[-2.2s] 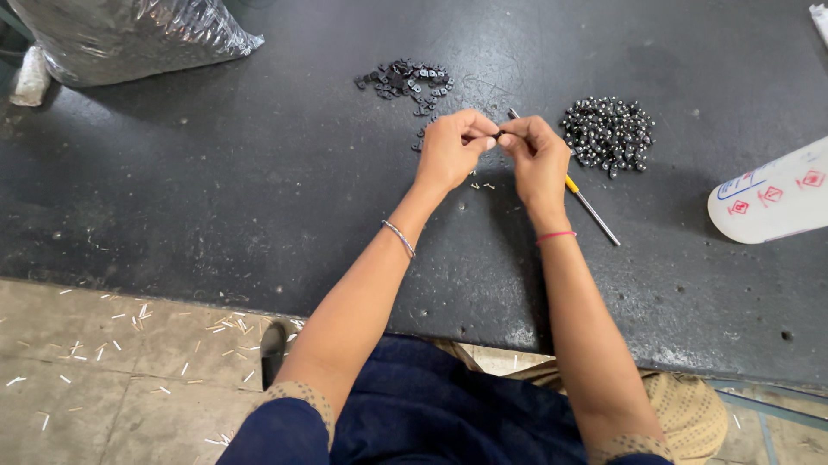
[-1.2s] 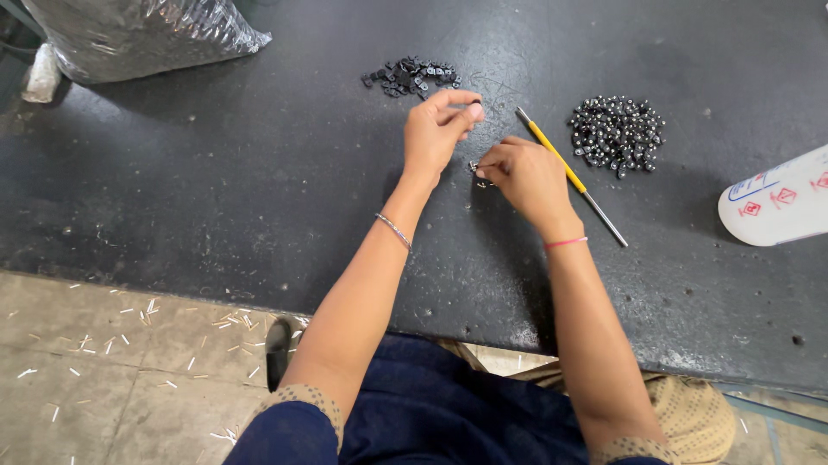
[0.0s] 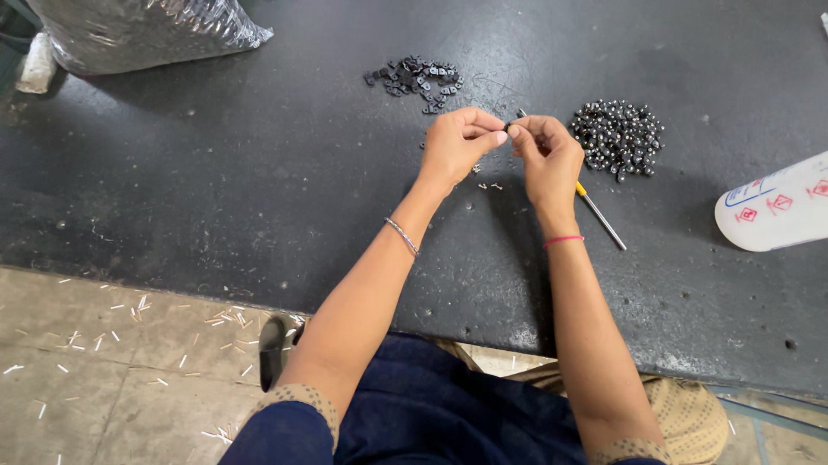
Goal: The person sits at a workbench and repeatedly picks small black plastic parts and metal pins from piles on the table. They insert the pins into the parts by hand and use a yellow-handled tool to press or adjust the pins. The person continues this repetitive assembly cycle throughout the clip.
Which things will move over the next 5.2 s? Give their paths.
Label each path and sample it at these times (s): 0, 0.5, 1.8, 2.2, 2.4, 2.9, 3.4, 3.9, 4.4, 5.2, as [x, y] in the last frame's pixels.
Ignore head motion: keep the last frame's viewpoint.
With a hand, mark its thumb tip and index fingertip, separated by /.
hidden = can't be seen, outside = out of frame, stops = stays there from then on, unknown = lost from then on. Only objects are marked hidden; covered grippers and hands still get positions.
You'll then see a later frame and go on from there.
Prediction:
left hand: [502, 135]/[497, 128] [500, 148]/[498, 140] [508, 150]/[504, 144] [440, 98]/[440, 85] [423, 97]/[420, 89] [447, 124]/[436, 121] [427, 110]/[421, 109] [451, 122]/[447, 114] [461, 109]/[455, 103] [488, 130]/[485, 119]
right hand: [515, 126]/[517, 126] [510, 140]/[509, 138] [511, 134]/[519, 138] [610, 115]/[618, 116] [616, 114]/[620, 112] [493, 163]/[492, 151] [487, 165]/[485, 154] [487, 166]/[484, 154] [479, 172]/[474, 159] [511, 130]/[513, 124]

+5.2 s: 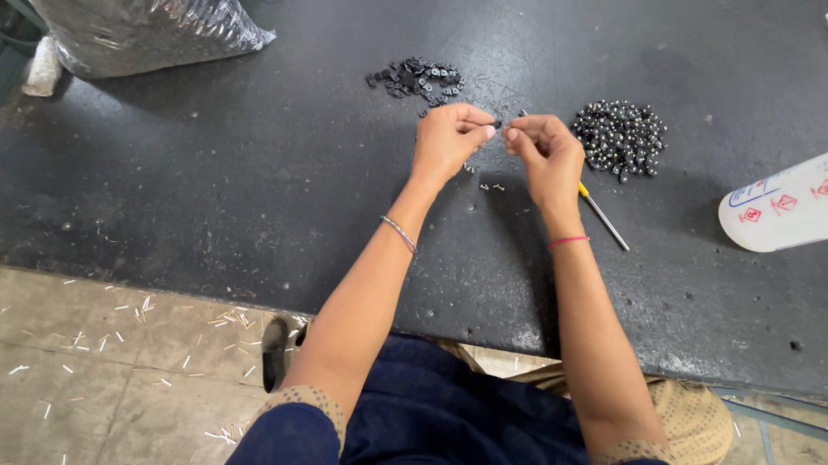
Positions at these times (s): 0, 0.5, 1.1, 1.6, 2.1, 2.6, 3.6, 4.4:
small black plastic part: [497, 124] [505, 132] [508, 139] [513, 138] [487, 103] [474, 94] [463, 96] [495, 112]
left hand: [490, 131]/[487, 120] [499, 137]/[497, 129] [502, 143]/[503, 135] [506, 142]/[506, 136] [483, 106]/[481, 99] [469, 99]/[478, 91] [468, 95]/[473, 94] [496, 119]/[492, 112]
right hand: [513, 131]/[515, 125] [512, 137]/[517, 130] [511, 143]/[513, 132] [515, 140]/[519, 133] [490, 152]/[490, 139] [474, 165]/[476, 161] [490, 152]/[493, 144] [520, 122]/[521, 120]

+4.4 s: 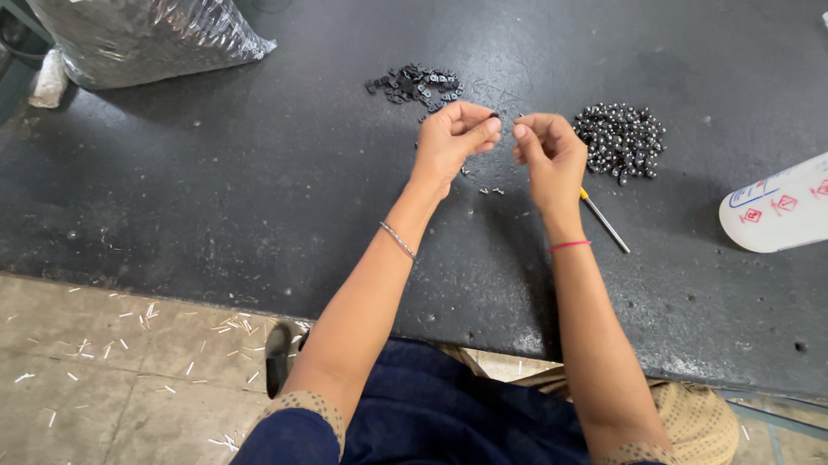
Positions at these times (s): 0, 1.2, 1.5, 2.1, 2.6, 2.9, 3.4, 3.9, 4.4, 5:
yellow-handled metal tool: [582, 190] [582, 190] [582, 190] [582, 190] [582, 190] [582, 190] [582, 190] [582, 190] [565, 182] [564, 186]
small black plastic part: [494, 116] [511, 130] [515, 130] [516, 128] [515, 127] [515, 130] [517, 139] [507, 120] [478, 106] [460, 114]
left hand: [495, 123]/[491, 117] [503, 136]/[503, 127] [505, 135]/[505, 130] [509, 137]/[508, 129] [510, 136]/[509, 129] [507, 137]/[507, 130] [513, 146]/[512, 140] [506, 127]/[510, 114] [472, 108]/[480, 103] [455, 114]/[462, 109]
right hand: [519, 126]/[520, 124] [517, 132]/[521, 118] [524, 129]/[517, 121] [531, 125]/[528, 124] [527, 126]/[525, 126] [525, 129]/[525, 121] [528, 134]/[524, 135] [527, 129]/[523, 127] [542, 149]/[552, 149] [514, 162]/[526, 153]

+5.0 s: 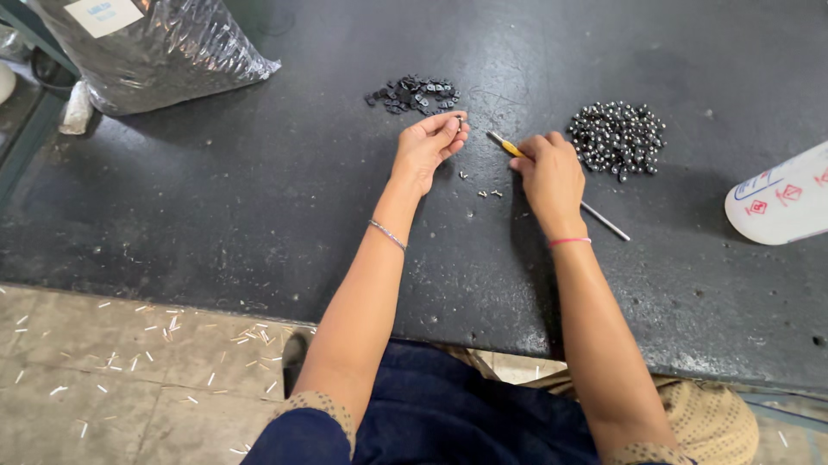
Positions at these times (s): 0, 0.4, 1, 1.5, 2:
left hand: [456, 121]/[463, 115] [449, 123]/[455, 117] [455, 129]/[460, 125] [461, 135]/[464, 130] [464, 137]/[466, 131]
right hand: [516, 164]/[528, 155] [503, 146]/[506, 140] [491, 154]/[498, 143] [499, 152]/[500, 148] [504, 155]/[507, 151]

